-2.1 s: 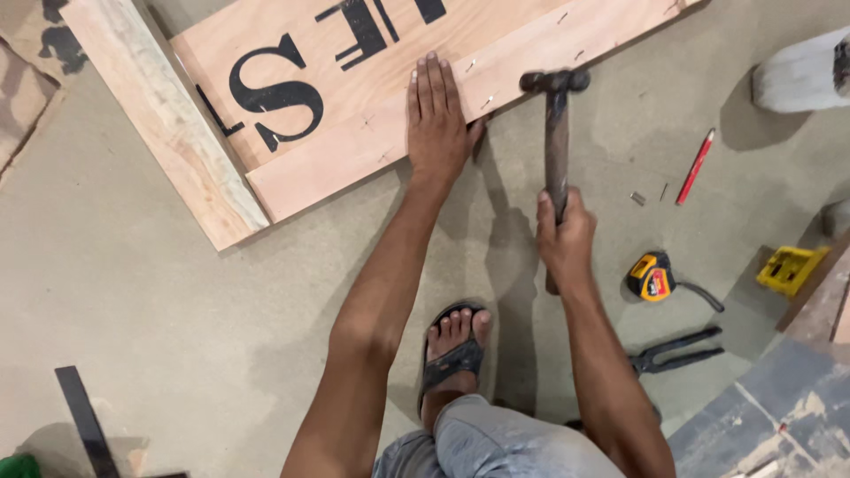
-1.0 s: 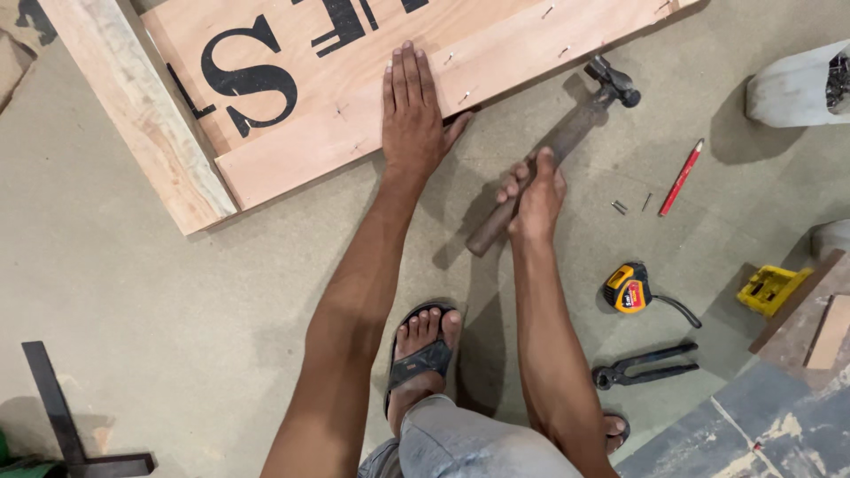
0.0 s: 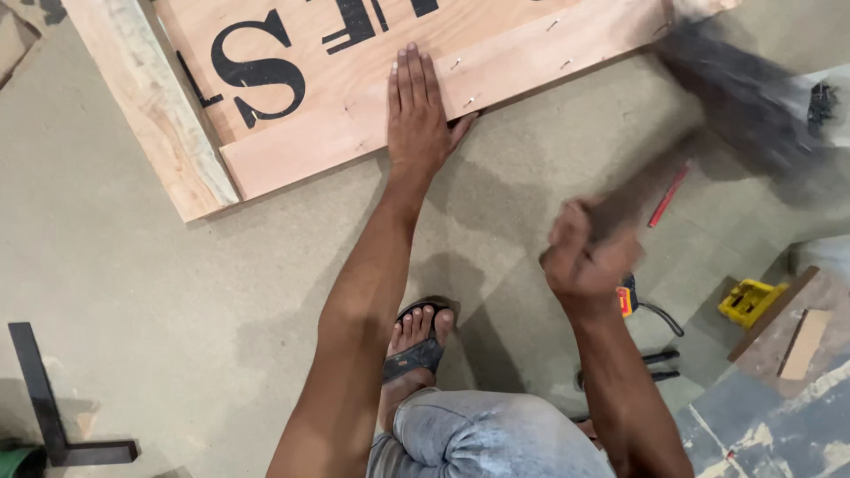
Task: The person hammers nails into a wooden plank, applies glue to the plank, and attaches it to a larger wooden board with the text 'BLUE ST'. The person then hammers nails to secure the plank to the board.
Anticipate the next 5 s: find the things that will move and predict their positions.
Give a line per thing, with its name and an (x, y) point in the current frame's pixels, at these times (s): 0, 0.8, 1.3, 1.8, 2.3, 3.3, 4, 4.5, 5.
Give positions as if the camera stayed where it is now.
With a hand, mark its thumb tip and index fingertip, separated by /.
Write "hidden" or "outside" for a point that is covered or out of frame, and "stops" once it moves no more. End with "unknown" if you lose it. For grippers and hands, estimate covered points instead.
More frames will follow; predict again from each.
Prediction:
ball-peen hammer with wooden handle: (671, 173) (612, 151) (651, 212) (611, 206) (604, 199) (694, 187) (662, 165) (616, 182) (595, 183)
left hand: (478, 113)/(421, 52) (472, 113)/(418, 53) (416, 162)/(380, 98) (571, 118)/(542, 55) (543, 123)/(540, 61) (531, 153)/(515, 57) (528, 142)/(516, 53) stops
right hand: (561, 211)/(563, 207) (565, 204)/(562, 206) (614, 230)/(605, 238) (581, 223)/(573, 238) (576, 218)/(569, 230) (676, 210)/(676, 190) (643, 191)/(654, 191) (605, 212)/(619, 204) (590, 218)/(606, 215)

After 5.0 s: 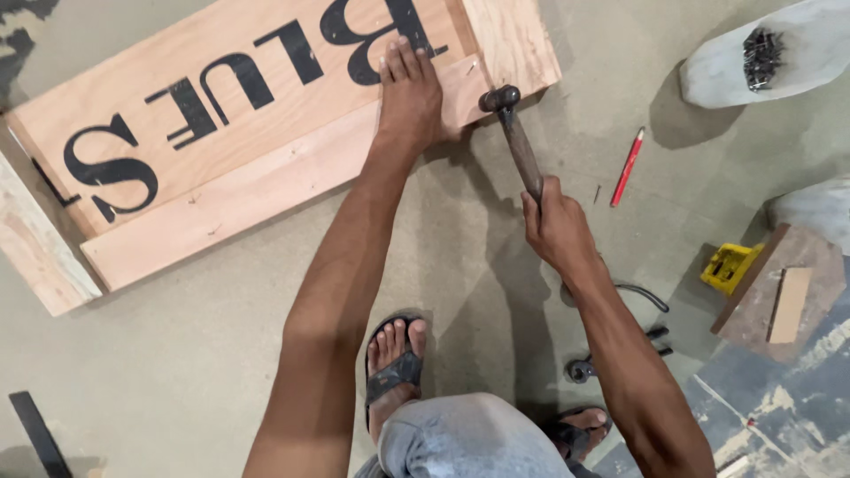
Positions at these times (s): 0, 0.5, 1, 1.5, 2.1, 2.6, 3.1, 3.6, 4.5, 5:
ball-peen hammer with wooden handle: (526, 162) (532, 159) (560, 183) (540, 135) (556, 57) (550, 143) (553, 125) (554, 64) (542, 84) (548, 135)
left hand: (463, 137)/(420, 50) (462, 132)/(420, 44) (504, 110)/(447, 49) (450, 123)/(460, 80) (452, 120)/(465, 85) (488, 126)/(452, 66) (474, 119)/(459, 72) (460, 114)/(464, 81) (481, 125)/(449, 67) (475, 115)/(450, 67)
right hand: (529, 200)/(546, 193) (526, 189)/(540, 176) (535, 211)/(545, 202) (529, 170)/(542, 151) (533, 75)/(529, 6) (535, 173)/(543, 174) (540, 171)/(552, 170) (554, 95)/(548, 27) (537, 119)/(563, 63) (533, 175)/(547, 169)

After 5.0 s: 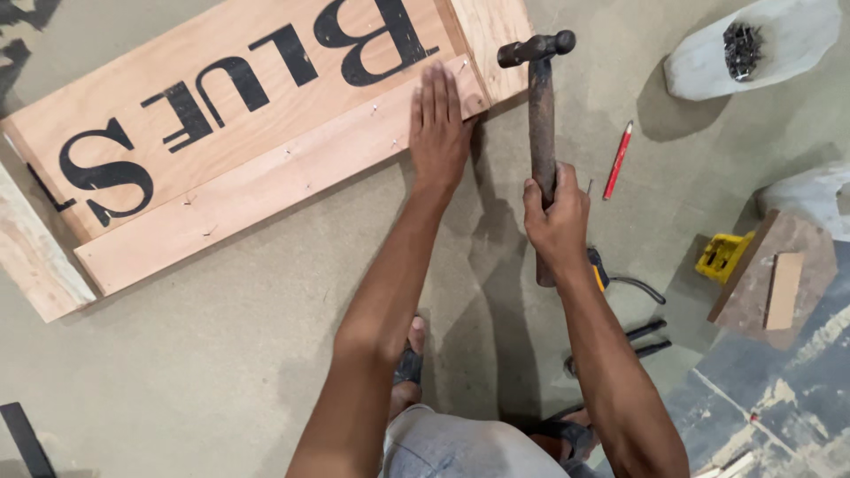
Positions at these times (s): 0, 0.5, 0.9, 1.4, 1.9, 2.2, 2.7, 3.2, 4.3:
ball-peen hammer with wooden handle: (542, 135) (504, 127) (497, 127) (502, 125) (569, 87) (487, 127) (537, 97) (587, 99) (521, 137)
left hand: (470, 119)/(445, 73) (443, 145)/(447, 108) (443, 147)/(444, 110) (441, 149)/(445, 109) (450, 166)/(450, 123) (454, 168)/(450, 132) (452, 172)/(446, 145) (448, 163)/(446, 143) (453, 156)/(448, 140)
right hand: (529, 174)/(541, 168) (513, 155)/(531, 147) (515, 157)/(527, 150) (511, 164)/(522, 158) (534, 160)/(543, 153) (501, 159)/(515, 152) (516, 154)/(527, 145) (523, 149)/(534, 144) (530, 171)/(542, 164)

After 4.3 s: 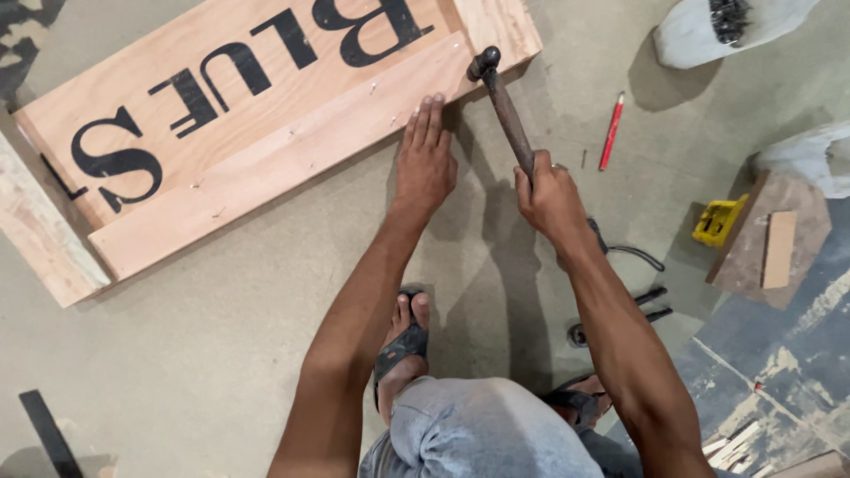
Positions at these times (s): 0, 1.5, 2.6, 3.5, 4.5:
ball-peen hammer with wooden handle: (513, 130) (554, 156) (531, 151) (522, 148) (418, 158)
left hand: (447, 153)/(442, 137) (445, 154)/(442, 131) (447, 101)/(437, 45) (301, 195)/(221, 157) (359, 175)/(299, 139)
right hand: (523, 164)/(535, 156) (518, 174)/(531, 165) (512, 170)/(508, 185) (500, 172)/(501, 181) (424, 198)/(432, 193)

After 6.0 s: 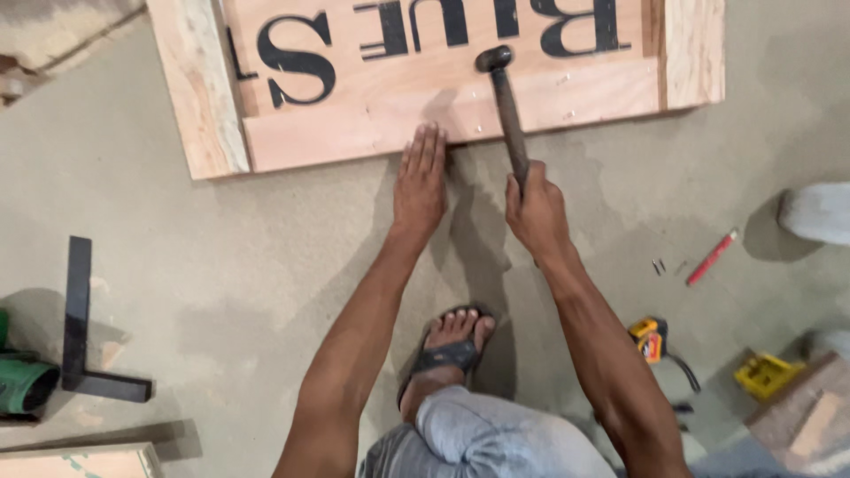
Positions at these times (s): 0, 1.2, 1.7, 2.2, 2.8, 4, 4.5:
ball-peen hammer with wooden handle: (513, 133) (555, 121) (588, 172) (597, 228) (569, 165) (540, 159) (534, 156)
left hand: (435, 171)/(443, 129) (429, 168)/(441, 124) (428, 162)/(439, 120) (425, 167)/(436, 121) (425, 163)/(437, 119) (477, 132)/(440, 76) (387, 165)/(345, 122)
right hand: (516, 180)/(532, 174) (537, 172)/(546, 170) (539, 205)/(548, 197) (532, 220)/(540, 212) (526, 211)/(534, 206) (526, 191)/(531, 194) (524, 189)/(531, 190)

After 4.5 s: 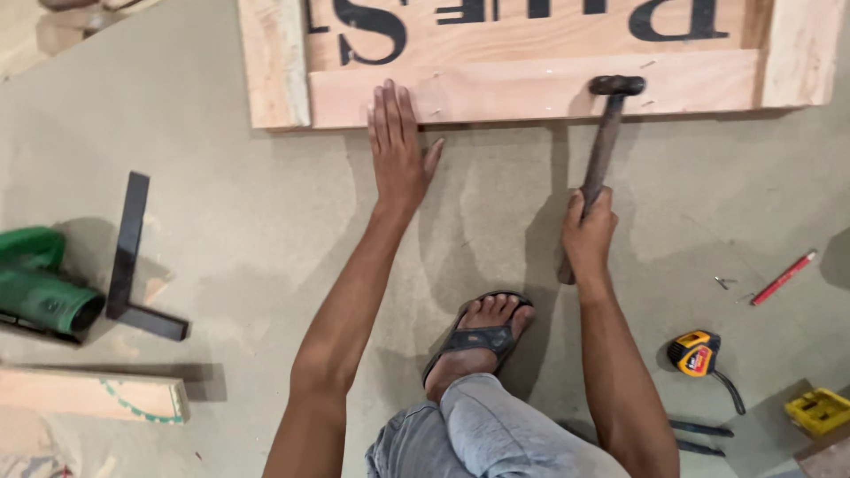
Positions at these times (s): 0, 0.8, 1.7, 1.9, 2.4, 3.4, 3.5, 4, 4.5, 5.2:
ball-peen hammer with wooden handle: (599, 159) (579, 151) (483, 133) (574, 138) (580, 174) (490, 125) (577, 102) (575, 127) (651, 188) (489, 161)
left hand: (442, 145)/(410, 94) (377, 141)/(380, 100) (414, 174)/(422, 121) (412, 177)/(426, 120) (410, 177)/(426, 121) (405, 173)/(419, 121) (403, 171)/(415, 120) (398, 166)/(409, 119) (396, 172)/(405, 124) (396, 178)/(410, 126)
right hand: (581, 192)/(588, 194) (563, 179)/(570, 179) (493, 176)/(507, 177) (519, 186)/(527, 180) (510, 183)/(518, 184) (491, 170)/(503, 165) (539, 179)/(547, 170) (535, 203)/(541, 198) (536, 209)/(538, 205) (497, 213)/(510, 205)

